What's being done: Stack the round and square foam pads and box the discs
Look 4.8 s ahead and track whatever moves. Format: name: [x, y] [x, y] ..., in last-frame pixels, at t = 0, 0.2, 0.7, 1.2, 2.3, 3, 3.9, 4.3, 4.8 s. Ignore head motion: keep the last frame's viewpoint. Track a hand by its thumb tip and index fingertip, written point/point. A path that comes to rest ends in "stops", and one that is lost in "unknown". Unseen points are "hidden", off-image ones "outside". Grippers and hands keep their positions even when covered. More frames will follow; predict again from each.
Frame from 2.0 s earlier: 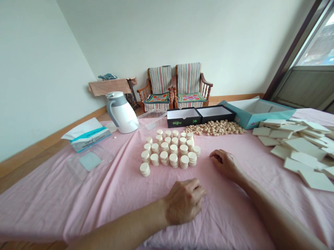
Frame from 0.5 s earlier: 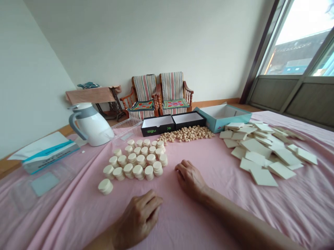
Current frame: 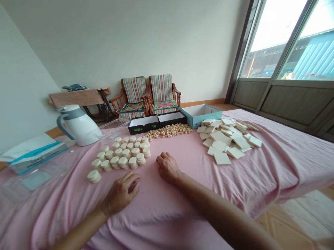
square foam pad: [219, 145] [219, 145] [219, 145] [219, 145] [219, 145] [219, 145] [181, 160] [163, 144] [156, 144]
left hand: [137, 183]/[141, 180] [137, 182]/[141, 179] [137, 180]/[140, 177] [136, 179]/[139, 177] [163, 170]/[167, 171] [162, 169]/[166, 171] [162, 169]/[165, 171] [160, 169]/[163, 171] [158, 171]/[163, 173]
right hand: [159, 164]/[157, 163] [160, 164]/[157, 162] [160, 163]/[156, 162] [209, 143]/[214, 134] [200, 135]/[194, 133] [194, 139]/[195, 134] [188, 166]/[175, 161] [163, 151]/[164, 144] [157, 152]/[157, 144]

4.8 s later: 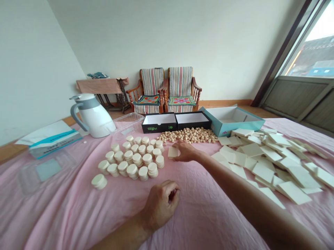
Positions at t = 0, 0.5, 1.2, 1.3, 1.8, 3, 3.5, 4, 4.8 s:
square foam pad: hidden hidden [221, 166] [207, 161] [174, 151] [174, 151] hidden hidden hidden
square foam pad: [219, 157] [219, 157] [219, 157] [219, 157] [219, 157] [188, 150] [174, 150] [174, 150] hidden
square foam pad: [228, 153] [228, 153] [228, 153] [228, 153] [228, 153] [228, 153] [228, 153] [224, 153] [207, 165]
right hand: [173, 161]/[173, 150] [183, 154]/[181, 144] [219, 173]/[211, 160] [207, 168]/[200, 155] [172, 158]/[170, 146] [186, 156]/[185, 146] [173, 155]/[169, 142] [222, 157]/[221, 149] [208, 173]/[200, 158]

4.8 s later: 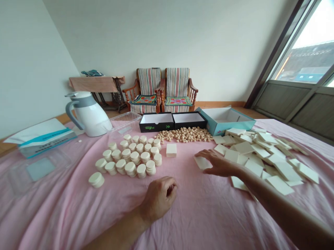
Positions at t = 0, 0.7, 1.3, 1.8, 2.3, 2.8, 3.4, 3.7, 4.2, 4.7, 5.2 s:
square foam pad: [202, 162] [172, 148] [172, 147] [172, 147] [172, 147] [172, 147] hidden hidden hidden hidden hidden
square foam pad: [221, 149] [221, 149] [219, 149] [207, 148] [198, 155] [201, 162] [172, 147] stops
square foam pad: [229, 167] [229, 167] [229, 167] [229, 167] [229, 167] [229, 167] [229, 167] [229, 167] [228, 166] [220, 165] [199, 166]
right hand: [204, 170]/[196, 156] [170, 154]/[169, 143] [216, 149]/[218, 145] [204, 151]/[208, 144] [201, 161]/[194, 151] [202, 170]/[194, 158] [169, 153]/[169, 143] [178, 152]/[176, 141] [232, 166]/[223, 158] [219, 170]/[211, 161] [203, 174]/[194, 159]

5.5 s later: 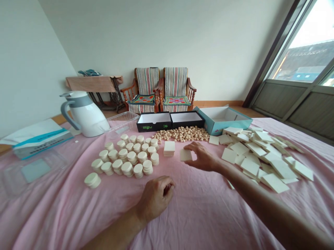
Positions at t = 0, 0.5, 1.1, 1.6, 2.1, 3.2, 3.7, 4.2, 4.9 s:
square foam pad: [186, 155] [169, 145] stops
square foam pad: [229, 156] [229, 156] [228, 156] [233, 159] [192, 154] [182, 149] hidden hidden hidden
square foam pad: [213, 140] [213, 140] [213, 140] [213, 140] [213, 140] [212, 141] [183, 149] stops
left hand: [171, 188]/[175, 190] [170, 189]/[176, 190] [171, 186]/[175, 188] [171, 188]/[174, 187] [182, 175]/[185, 178] [180, 177]/[186, 175] stops
right hand: [187, 162]/[185, 151] [172, 151]/[171, 139] [228, 161]/[226, 154] [231, 167]/[225, 153] [191, 163]/[185, 148] [210, 144]/[212, 139] [182, 156]/[180, 145] [184, 155]/[182, 142] unknown

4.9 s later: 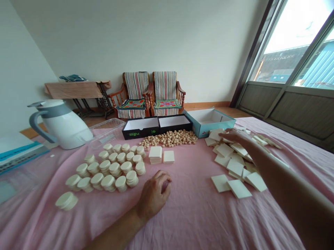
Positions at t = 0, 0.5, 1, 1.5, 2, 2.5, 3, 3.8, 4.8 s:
square foam pad: hidden [200, 143] [199, 143] [178, 149] [170, 155] [170, 155] [170, 155] hidden hidden
square foam pad: hidden hidden hidden hidden hidden [195, 144] [187, 158] [170, 154] hidden

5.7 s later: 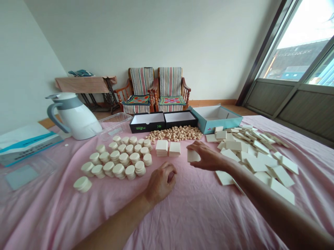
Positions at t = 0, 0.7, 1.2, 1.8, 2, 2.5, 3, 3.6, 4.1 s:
square foam pad: [193, 156] [175, 146] [175, 146] [175, 146] [175, 146] hidden hidden hidden hidden
square foam pad: hidden [218, 163] [219, 163] [190, 151] [185, 152] [174, 147] stops
right hand: [193, 163]/[188, 152] [199, 150]/[195, 146] [230, 167]/[210, 163] [191, 158]/[192, 151] [189, 158]/[188, 151] [182, 158]/[179, 148] unknown

